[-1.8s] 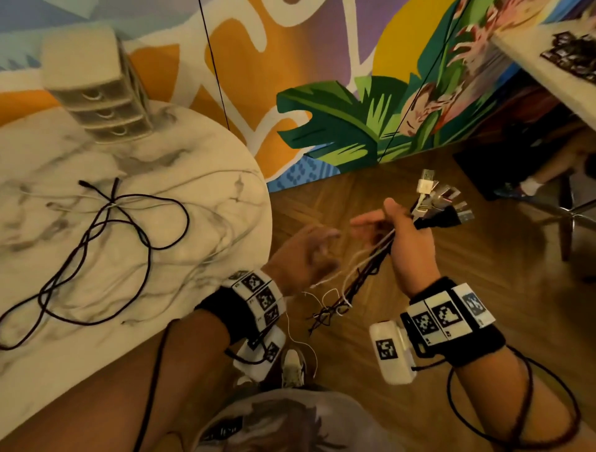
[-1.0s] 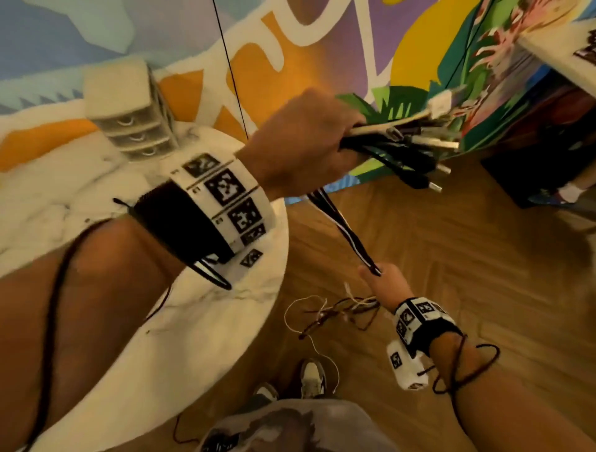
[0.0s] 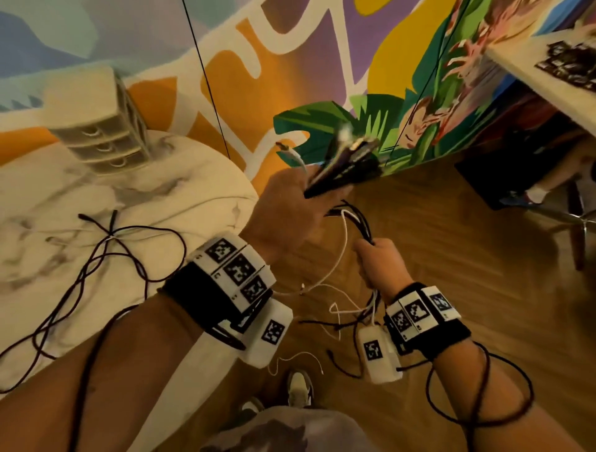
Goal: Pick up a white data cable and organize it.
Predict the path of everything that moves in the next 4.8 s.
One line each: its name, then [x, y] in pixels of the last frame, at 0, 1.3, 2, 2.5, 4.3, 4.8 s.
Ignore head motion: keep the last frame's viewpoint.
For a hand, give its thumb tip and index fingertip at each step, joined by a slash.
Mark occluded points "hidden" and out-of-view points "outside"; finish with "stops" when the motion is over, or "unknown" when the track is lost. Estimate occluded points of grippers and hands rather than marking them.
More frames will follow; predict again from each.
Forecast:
bundle of black and white data cables: [340, 191] [332, 161] [322, 216] [284, 184] [311, 253] [280, 296]
left hand: [346, 182]/[340, 193] [342, 116]/[334, 128] [327, 214]/[317, 229] [300, 130]/[279, 170] [319, 243]/[314, 237] [171, 339]/[160, 330]
right hand: [352, 244]/[360, 256] [360, 271]/[359, 279] [326, 230]/[321, 241] [349, 305]/[356, 311] [279, 286]/[255, 271] [260, 288]/[239, 279]

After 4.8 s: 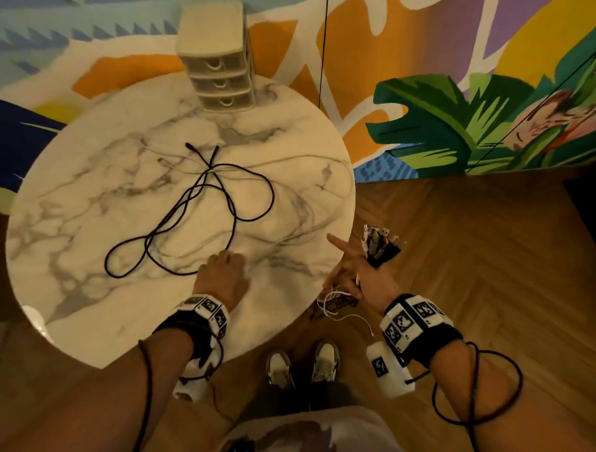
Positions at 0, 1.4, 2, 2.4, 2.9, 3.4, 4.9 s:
bundle of black and white data cables: [368, 266] [291, 278] [278, 282] [317, 252] [336, 233] [320, 266] [327, 250]
white data cable: [293, 219] [277, 225] [256, 248] [301, 258] [311, 224] [280, 226] [282, 239]
white data cable: [228, 186] [228, 186] [228, 186] [228, 186] [260, 226] [227, 187] [193, 211]
left hand: [249, 275]/[239, 265] [251, 227]/[261, 242] [245, 207]/[263, 211] [291, 295]/[277, 304] [233, 256]/[234, 240] [240, 177]/[244, 182] [242, 219]/[242, 225]
right hand: [349, 252]/[329, 237] [260, 268]/[242, 284] [251, 284]/[253, 308] [297, 218]/[291, 239] [305, 220]/[320, 247] [297, 262]/[308, 282] [302, 239]/[317, 258]

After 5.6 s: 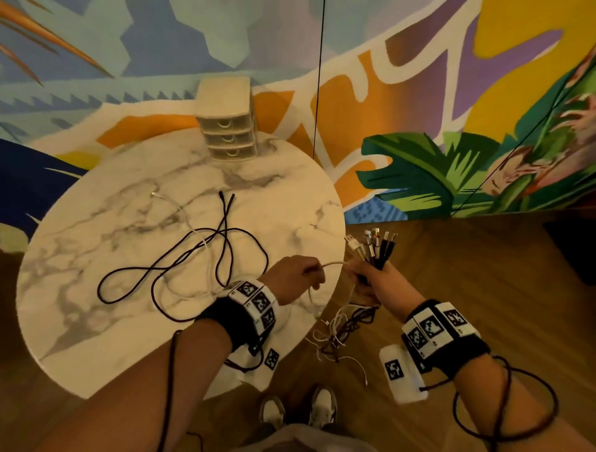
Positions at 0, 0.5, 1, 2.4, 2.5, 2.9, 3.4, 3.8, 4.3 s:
bundle of black and white data cables: [368, 278] [376, 292] [377, 259] [381, 202] [383, 199] [437, 224] [442, 199] [428, 223] [417, 167]
white data cable: [328, 267] [331, 243] [338, 295] hidden hidden hidden hidden hidden hidden
left hand: [320, 273]/[321, 280] [305, 213]/[317, 223] [382, 224]/[387, 221] [424, 160]/[390, 174] [423, 152]/[386, 161] [453, 228]/[416, 246] [450, 193]/[430, 204] [442, 238]/[422, 253] [442, 141]/[427, 159]
right hand: [349, 261]/[356, 279] [358, 270]/[346, 280] [340, 258]/[330, 269] [400, 289]/[406, 303] [412, 292]/[410, 302] [418, 245]/[434, 263] [421, 215]/[423, 229] [412, 230]/[404, 222] [390, 261]/[407, 271]

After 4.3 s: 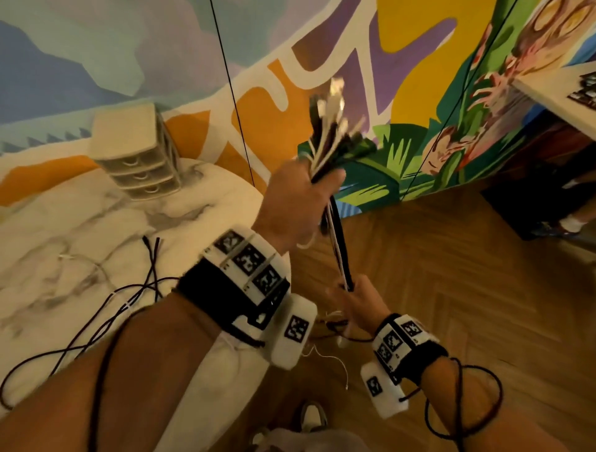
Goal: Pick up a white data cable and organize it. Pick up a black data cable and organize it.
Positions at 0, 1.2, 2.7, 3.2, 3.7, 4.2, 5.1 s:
bundle of black and white data cables: [330, 191] [332, 222] [352, 240] [352, 284] [308, 306] [291, 308] [256, 302]
long black data cable: [102, 312] [102, 312] [102, 312] [102, 312] [102, 312] [102, 312] [126, 300]
left hand: [342, 168]/[332, 187] [345, 220]/[338, 228] [347, 272]/[345, 257] [385, 272]/[356, 262] [268, 273]/[264, 276] [179, 368]/[184, 352] [81, 307]/[92, 308]
right hand: [329, 289]/[344, 299] [319, 243]/[314, 242] [325, 232]/[312, 255] unknown

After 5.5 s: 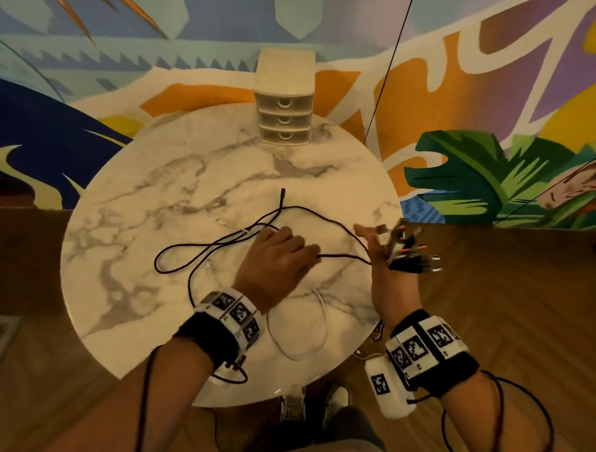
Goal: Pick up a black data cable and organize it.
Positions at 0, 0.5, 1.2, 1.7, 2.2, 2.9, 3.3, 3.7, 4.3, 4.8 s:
bundle of black and white data cables: [399, 261] [405, 256] [394, 268] [406, 263] [460, 260] [425, 263] [412, 269] [462, 281] [450, 254] [513, 267]
long black data cable: [270, 233] [277, 234] [259, 236] [261, 241] [279, 253] [278, 246] [293, 245] [292, 213] [322, 197] [315, 211]
left hand: [315, 255]/[311, 252] [230, 272]/[223, 260] [355, 235]/[362, 237] [380, 243]/[402, 236] [342, 324]/[343, 328] [372, 247]/[365, 252] [361, 256]/[361, 247] [249, 185]/[256, 195] [393, 253]/[385, 249] [251, 225]/[250, 237]
right hand: [366, 241]/[356, 239] [382, 238]/[380, 256] [370, 251]/[352, 271] [372, 249]/[376, 275] [445, 232]/[410, 230] [392, 230]/[397, 274] [375, 258]/[381, 287] [447, 249]/[438, 269] [432, 213]/[402, 221] [525, 223]/[475, 219]

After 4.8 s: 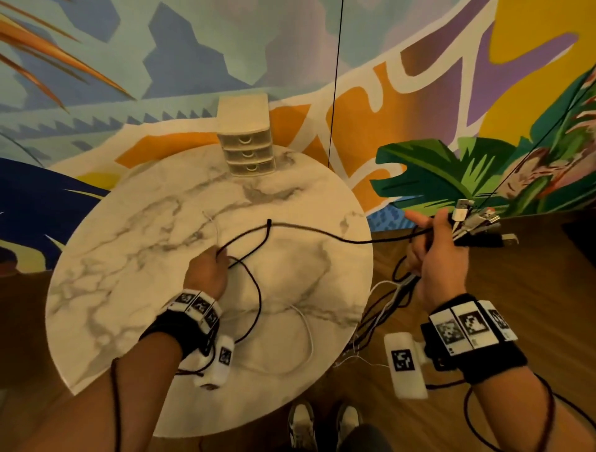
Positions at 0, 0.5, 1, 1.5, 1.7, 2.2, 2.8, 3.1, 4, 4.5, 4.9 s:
bundle of black and white data cables: [442, 247] [404, 264] [439, 252] [505, 248] [567, 254] outside outside outside outside [539, 224] [525, 189]
long black data cable: [279, 228] [337, 251] [331, 246] [371, 211] [417, 231] [480, 226] [534, 263] [498, 266] [477, 353] [421, 347] [441, 346]
left hand: [224, 250]/[225, 261] [339, 198]/[335, 198] [311, 255]/[310, 255] [358, 165]/[370, 187] [398, 150]/[418, 164] [482, 116]/[504, 116] [567, 264]/[558, 235] [475, 265]/[462, 279] outside outside [582, 161]/[559, 169]
right hand: [443, 209]/[406, 212] [386, 231]/[367, 257] [424, 217]/[394, 234] [508, 201]/[491, 212] [586, 202]/[546, 216] outside outside/[557, 246] outside/[592, 251] outside/[570, 199] [444, 312]/[452, 328] [490, 231]/[478, 235]

